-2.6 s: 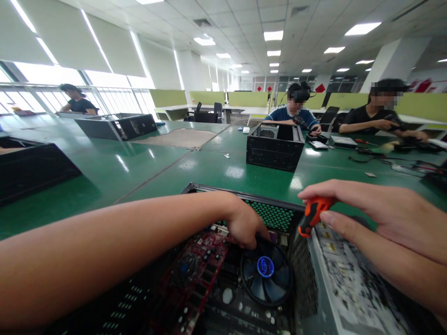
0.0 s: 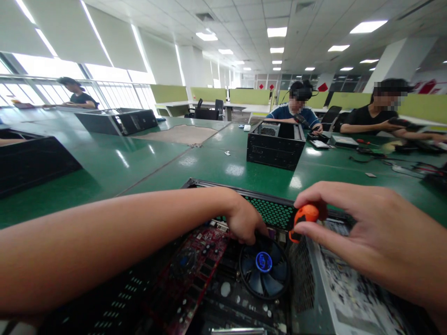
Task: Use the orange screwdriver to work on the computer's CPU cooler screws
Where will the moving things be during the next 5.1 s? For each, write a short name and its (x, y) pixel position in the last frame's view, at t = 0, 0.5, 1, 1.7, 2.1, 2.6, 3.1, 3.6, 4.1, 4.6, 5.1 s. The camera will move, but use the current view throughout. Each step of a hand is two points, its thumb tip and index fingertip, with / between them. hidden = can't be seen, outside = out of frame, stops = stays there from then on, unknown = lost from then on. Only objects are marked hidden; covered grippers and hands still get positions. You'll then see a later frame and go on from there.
orange and black screwdriver: (302, 221) (294, 223) (272, 261) (274, 260) (281, 269) (282, 265) (297, 262) (298, 270) (298, 268) (300, 273) (314, 225)
right hand: (303, 218)/(296, 225) (285, 244)/(275, 224) (287, 268)/(273, 262) (274, 283)/(262, 253) (277, 288)/(262, 264) (289, 273)/(284, 271) (282, 289)/(270, 265) (301, 263)/(291, 275) (298, 258)/(283, 261) (299, 275)/(286, 274) (313, 242)/(293, 218)

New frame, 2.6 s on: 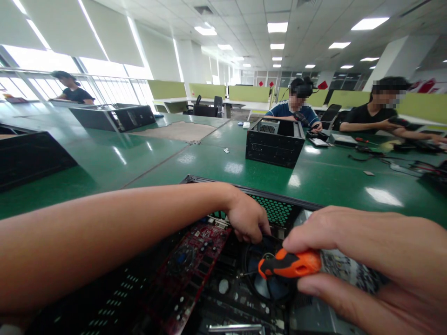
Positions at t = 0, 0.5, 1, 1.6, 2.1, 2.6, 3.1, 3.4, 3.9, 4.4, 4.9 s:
orange and black screwdriver: (286, 264) (302, 261) (304, 269) (303, 267) (306, 273) (319, 221) (310, 214) (308, 214) (307, 215) (310, 219) (306, 214)
right hand: (294, 273)/(288, 270) (287, 290)/(273, 263) (308, 262)/(296, 275) (304, 256)/(286, 259) (305, 275)/(290, 273) (318, 239)/(296, 214) (321, 207)/(297, 207) (316, 204)/(293, 208) (314, 206)/(287, 207) (306, 225)/(291, 208) (311, 206)/(292, 209)

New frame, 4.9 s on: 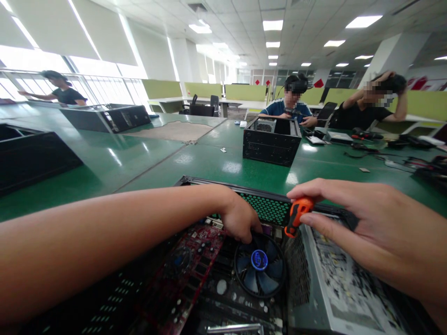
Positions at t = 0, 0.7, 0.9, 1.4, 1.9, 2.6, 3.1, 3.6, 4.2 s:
orange and black screwdriver: (298, 216) (298, 220) (294, 214) (264, 268) (266, 257) (268, 260) (264, 256) (283, 264) (285, 269)
right hand: (302, 208)/(284, 211) (292, 221)/(277, 199) (303, 204)/(274, 202) (281, 286)/(259, 263) (280, 260)/(255, 256) (276, 291)/(262, 262) (279, 260)/(261, 258) (277, 298)/(256, 249) (282, 292)/(262, 257)

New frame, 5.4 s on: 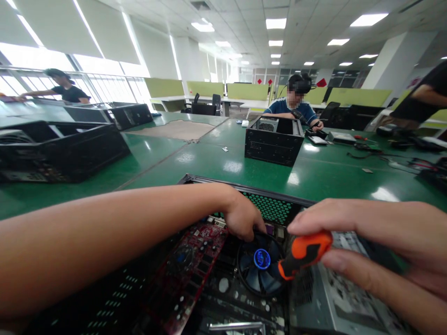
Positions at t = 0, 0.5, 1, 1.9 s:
orange and black screwdriver: (301, 255) (317, 214) (306, 218) (309, 222)
right hand: (298, 273)/(276, 251) (305, 248)/(288, 223) (305, 212)/(286, 211) (307, 227)/(295, 211)

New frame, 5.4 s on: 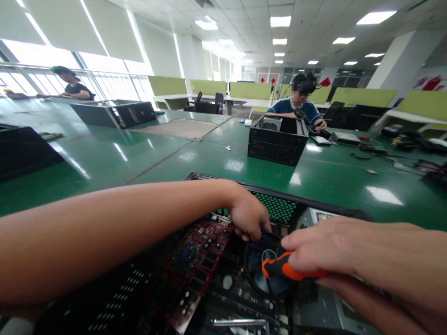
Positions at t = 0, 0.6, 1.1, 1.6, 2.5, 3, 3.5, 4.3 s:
orange and black screwdriver: (286, 267) (297, 262) (290, 259) (326, 258) (321, 261) (314, 265) (344, 207) (343, 209)
left hand: (250, 247)/(258, 258) (254, 246)/(258, 245) (253, 243)/(256, 242) (255, 242)/(261, 244) (256, 245)/(259, 244) (255, 245)/(261, 248) (252, 240)/(263, 251) (254, 242)/(266, 249)
right hand: (303, 274)/(285, 266) (308, 293)/(290, 261) (320, 266)/(290, 288) (333, 246)/(300, 231) (324, 264)/(303, 256) (325, 256)/(308, 234) (358, 201)/(326, 199) (350, 194)/(312, 200)

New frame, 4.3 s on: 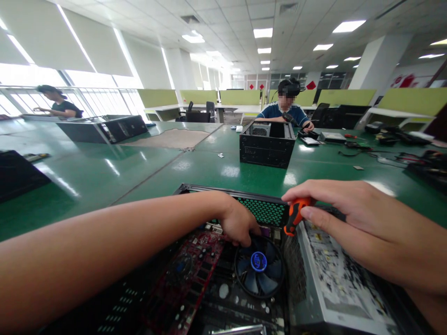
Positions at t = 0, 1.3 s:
orange and black screwdriver: (295, 215) (260, 195)
right hand: (298, 203)/(275, 209) (253, 188)/(258, 197)

